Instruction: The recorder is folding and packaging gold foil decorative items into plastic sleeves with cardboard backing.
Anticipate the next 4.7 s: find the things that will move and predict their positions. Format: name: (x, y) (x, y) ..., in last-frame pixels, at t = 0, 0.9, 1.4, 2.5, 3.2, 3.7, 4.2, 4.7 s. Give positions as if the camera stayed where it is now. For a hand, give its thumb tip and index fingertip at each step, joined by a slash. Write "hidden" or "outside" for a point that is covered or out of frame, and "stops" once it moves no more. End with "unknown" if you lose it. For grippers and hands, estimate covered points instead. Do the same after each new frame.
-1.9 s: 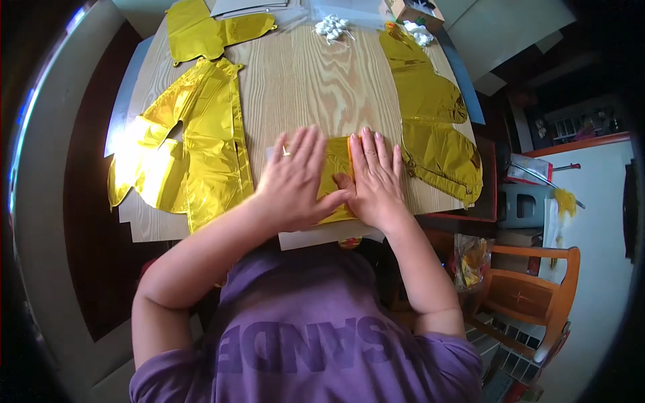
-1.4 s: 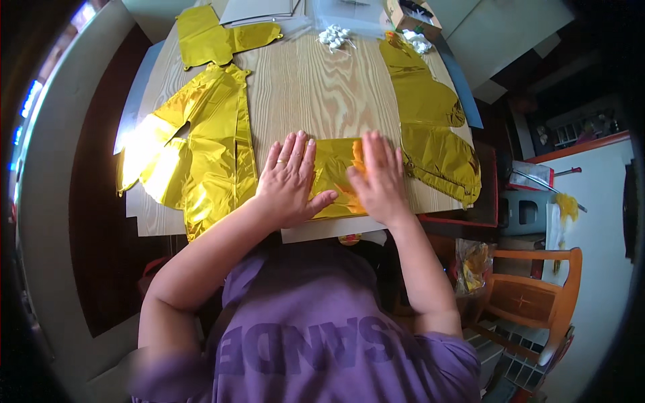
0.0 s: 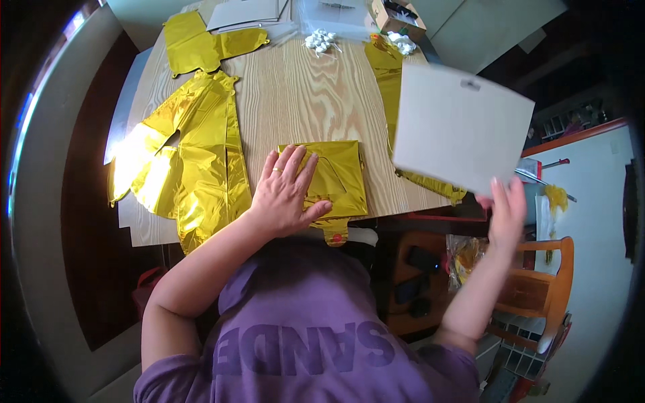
grey cardboard backing card: (461, 129) (313, 182) (310, 183) (316, 188) stops
left hand: (328, 204)/(312, 155) (275, 171)/(260, 133) (277, 207)/(267, 145) (299, 189)/(301, 141) (304, 189)/(302, 143) (301, 184)/(302, 141) (291, 155)/(300, 125) (293, 160)/(302, 137)
right hand: (497, 177)/(493, 172) (378, 142)/(377, 139) (321, 161)/(304, 148) (357, 146)/(352, 138) (401, 55)/(408, 49) (404, 47)/(412, 48) (344, 143)/(347, 133) (342, 142)/(346, 134)

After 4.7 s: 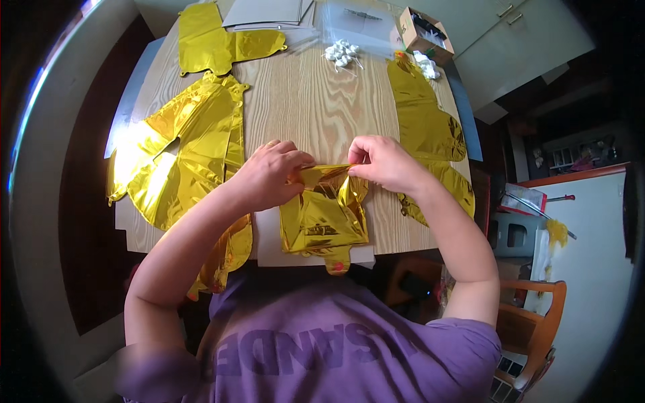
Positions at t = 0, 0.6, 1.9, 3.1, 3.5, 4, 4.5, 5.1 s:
left hand: (298, 184)/(310, 161) (294, 179)/(298, 174) (283, 179)/(290, 174) (280, 181)/(287, 177) (281, 182)/(288, 175) (281, 182)/(286, 178) (283, 186)/(288, 179) (284, 195)/(277, 168)
right hand: (352, 172)/(357, 163) (362, 170)/(359, 163) (355, 171)/(351, 168) (363, 171)/(355, 158) (360, 168)/(356, 166) (355, 169)/(356, 175) (358, 172)/(357, 175) (366, 175)/(370, 173)

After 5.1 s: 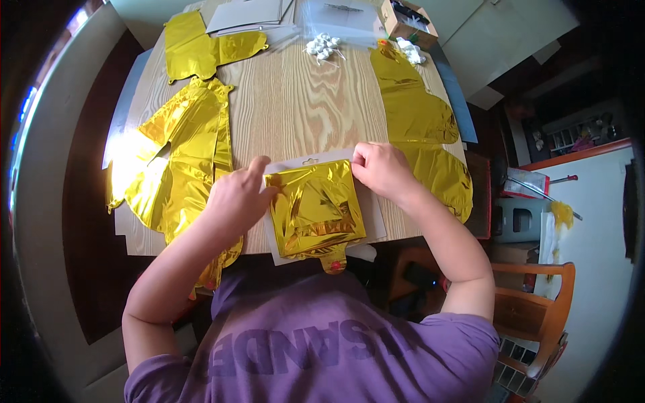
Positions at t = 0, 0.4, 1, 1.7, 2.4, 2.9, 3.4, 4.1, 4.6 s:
left hand: (273, 190)/(265, 163) (304, 203)/(307, 170) (311, 209)/(318, 172) (334, 218)/(342, 171) (340, 232)/(348, 183) (326, 232)/(326, 179) unknown
right hand: (355, 164)/(359, 162) (351, 163)/(350, 158) (363, 183)/(362, 174) (359, 202)/(353, 187) (360, 190)/(353, 171) (351, 203)/(353, 163) (334, 221)/(345, 167) (324, 196)/(335, 151) (322, 201)/(335, 152)

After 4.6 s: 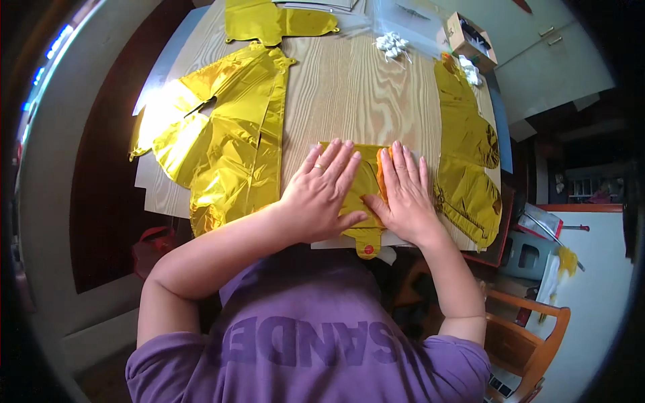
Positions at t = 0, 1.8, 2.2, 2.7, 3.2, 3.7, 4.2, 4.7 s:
folded gold foil balloon: (361, 191) (367, 196) (368, 195) (368, 195) (368, 195) (365, 198) (373, 206) (370, 207)
left hand: (360, 212)/(350, 151) (346, 210)/(360, 149) stops
right hand: (366, 196)/(388, 150) (413, 170)/(406, 165) (413, 173)/(403, 160) (412, 175)/(401, 165) (408, 180)/(398, 168) (408, 174)/(404, 178) (414, 184)/(412, 192) (414, 182)/(412, 193)

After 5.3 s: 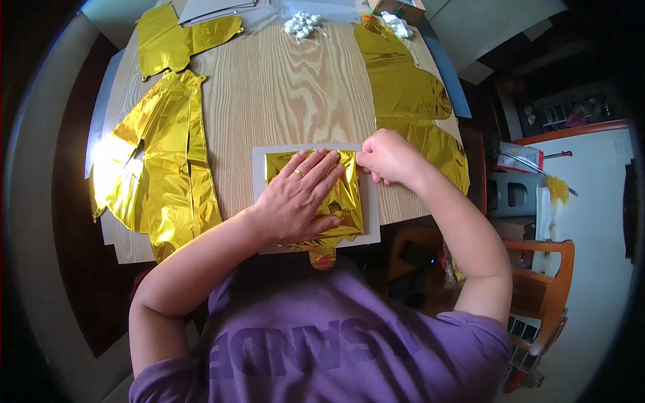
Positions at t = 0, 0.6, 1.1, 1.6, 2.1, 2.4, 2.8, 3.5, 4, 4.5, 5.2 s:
left hand: (338, 220)/(342, 163) (343, 214)/(345, 158) (348, 213)/(349, 156) (349, 214)/(354, 157) (350, 215)/(352, 158) (350, 221)/(353, 158) (348, 225)/(352, 154) (326, 210)/(318, 151) (339, 211)/(346, 152) (339, 207)/(352, 152) (354, 163)/(341, 140)
right hand: (359, 157)/(368, 171) (370, 170)/(373, 164) (366, 193)/(362, 174) (372, 192)/(363, 178) (376, 195)/(365, 185) (372, 188)/(367, 174) (359, 201)/(363, 187) (352, 208)/(365, 162) (364, 239)/(362, 221) (362, 234)/(364, 216) (353, 183)/(359, 170)

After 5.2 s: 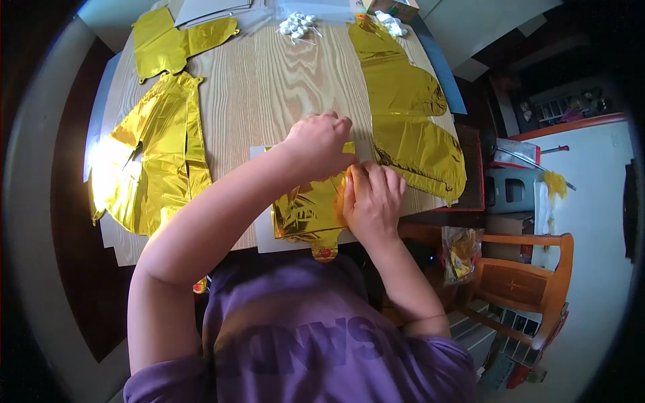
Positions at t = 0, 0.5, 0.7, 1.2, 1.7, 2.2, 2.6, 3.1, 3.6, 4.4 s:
left hand: (350, 160)/(337, 138) (347, 140)/(334, 132) (328, 129)/(317, 124) (273, 149)/(269, 140) (284, 156)/(278, 153) (283, 154)/(275, 164) (278, 151)/(273, 162) (272, 147)/(268, 161) (273, 161)/(257, 152) (285, 211)/(260, 149)
right hand: (350, 180)/(356, 167) (349, 182)/(357, 167) (350, 182)/(357, 168) (331, 188)/(345, 145) (330, 186)/(349, 142) (331, 187)/(350, 142) (329, 187)/(355, 142) (327, 186)/(355, 143) (321, 191)/(342, 143) (317, 191)/(340, 144)

